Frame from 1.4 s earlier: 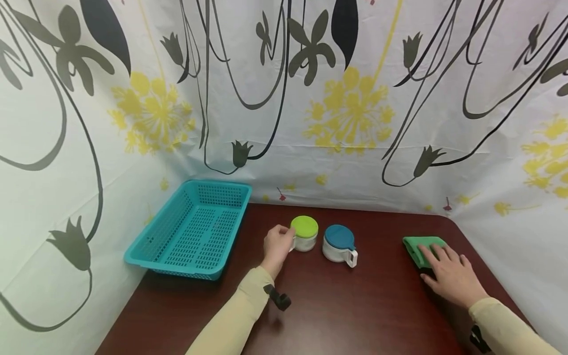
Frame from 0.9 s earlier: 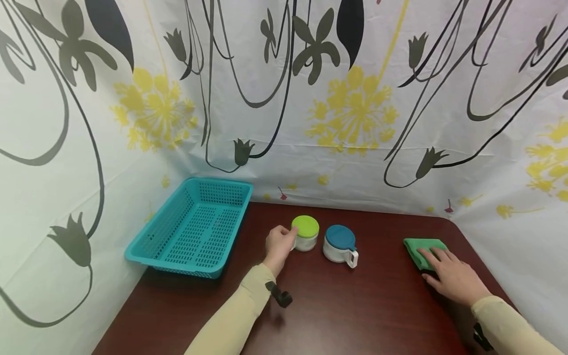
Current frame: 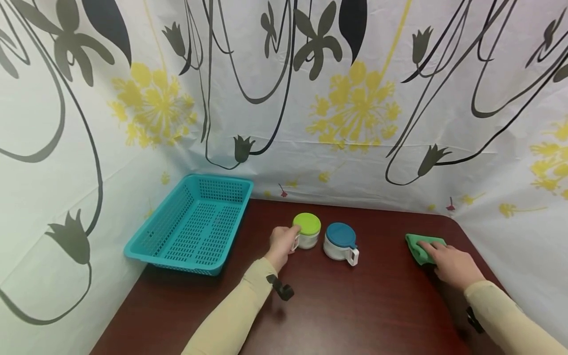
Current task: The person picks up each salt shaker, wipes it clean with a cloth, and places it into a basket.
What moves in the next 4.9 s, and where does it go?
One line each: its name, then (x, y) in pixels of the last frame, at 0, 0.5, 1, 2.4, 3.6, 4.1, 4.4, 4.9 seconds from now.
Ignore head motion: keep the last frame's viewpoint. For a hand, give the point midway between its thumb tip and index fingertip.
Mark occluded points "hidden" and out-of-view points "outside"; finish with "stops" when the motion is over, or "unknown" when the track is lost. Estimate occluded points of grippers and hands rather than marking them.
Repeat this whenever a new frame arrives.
white salt shaker with lime green lid: (306, 231) (307, 230) (307, 233) (299, 236) (310, 238) (311, 243) (313, 242) (318, 245)
green cleaning cloth: (424, 248) (423, 245) (418, 245) (402, 236) (326, 248) (328, 251) (343, 244) (351, 240)
left hand: (302, 233) (303, 229) (302, 229) (292, 231) (309, 235) (309, 239) stops
right hand: (432, 255) (429, 253) (428, 252) (411, 237) (331, 252) (333, 255) (347, 244) (358, 238)

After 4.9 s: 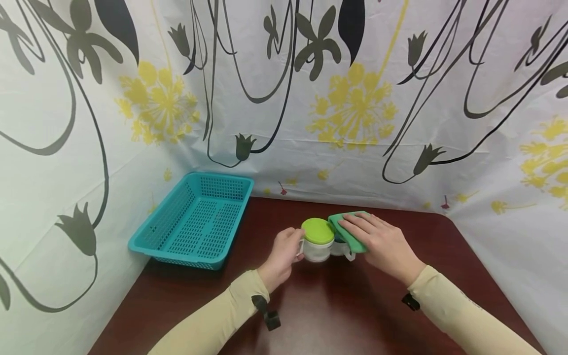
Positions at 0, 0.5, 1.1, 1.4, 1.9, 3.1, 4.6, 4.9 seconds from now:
white salt shaker with lime green lid: (317, 240) (315, 244) (312, 240) (314, 244) (316, 242) (312, 253) (320, 254) (319, 256)
green cleaning cloth: (350, 232) (331, 232) (321, 246) (330, 240) (340, 234) (317, 242) (323, 234) (318, 236)
right hand: (356, 232) (338, 232) (326, 250) (336, 244) (347, 234) (326, 244) (331, 235) (324, 239)

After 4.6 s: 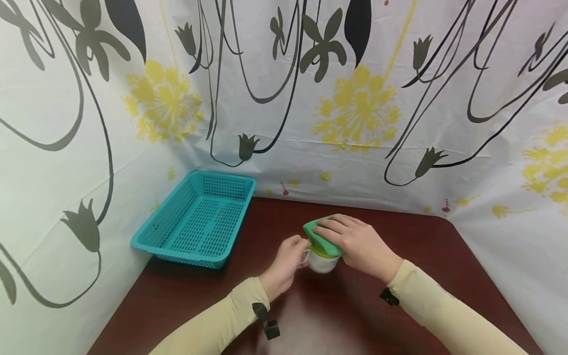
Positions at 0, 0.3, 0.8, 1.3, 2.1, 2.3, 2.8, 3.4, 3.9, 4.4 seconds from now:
white salt shaker with lime green lid: (322, 254) (320, 257) (322, 259) (321, 252) (316, 249) (312, 250) (307, 229) (316, 231) (312, 229) (304, 224)
green cleaning cloth: (326, 235) (320, 236) (324, 238) (338, 235) (332, 233) (324, 238) (323, 241) (319, 267) (318, 268) (321, 244)
left hand: (312, 247) (314, 244) (313, 249) (310, 248) (310, 240) (308, 238) (308, 232) stops
right hand: (333, 236) (326, 239) (331, 240) (344, 239) (338, 235) (330, 240) (324, 250) (318, 284) (318, 282) (322, 254)

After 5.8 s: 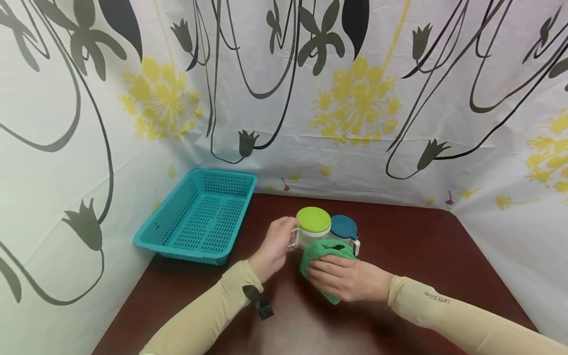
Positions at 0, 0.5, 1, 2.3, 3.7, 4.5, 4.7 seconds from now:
green cleaning cloth: (326, 265) (328, 256) (330, 231) (326, 259) (337, 224) (333, 238) (331, 246)
right hand: (325, 279) (332, 263) (332, 236) (330, 265) (347, 225) (338, 236) (336, 240)

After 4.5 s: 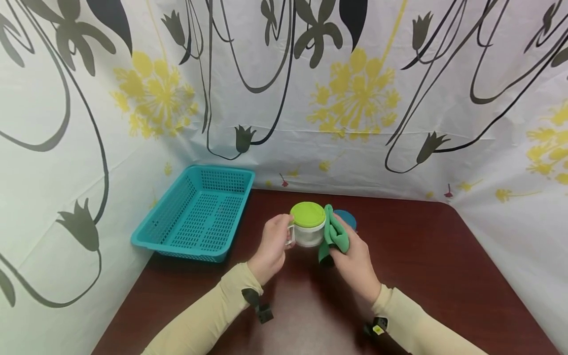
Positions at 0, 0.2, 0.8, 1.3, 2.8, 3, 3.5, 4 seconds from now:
white salt shaker with lime green lid: (307, 224) (308, 223) (307, 225) (311, 230) (314, 238) (315, 239) (317, 244) (317, 246)
green cleaning cloth: (333, 234) (331, 242) (333, 241) (340, 224) (340, 249) (343, 244) (344, 221) (342, 221)
left hand: (298, 221) (299, 219) (299, 221) (301, 226) (302, 230) (303, 231) stops
right hand: (337, 231) (336, 236) (338, 235) (345, 219) (342, 243) (344, 239) (348, 217) (345, 217)

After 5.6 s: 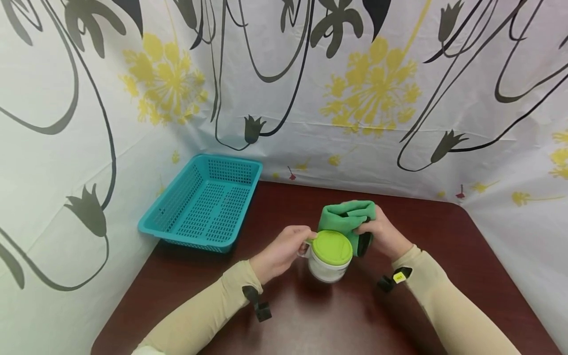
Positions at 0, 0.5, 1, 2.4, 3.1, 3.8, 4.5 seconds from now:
white salt shaker with lime green lid: (330, 256) (331, 252) (329, 251) (323, 252) (320, 243) (314, 234) (316, 236)
green cleaning cloth: (349, 221) (347, 214) (337, 223) (343, 220) (346, 238) (330, 274) (337, 260)
left hand: (316, 240) (316, 237) (317, 235) (311, 239) (306, 230) (301, 224) (302, 227)
right hand: (352, 220) (351, 214) (337, 231) (346, 218) (349, 239) (340, 268) (348, 254)

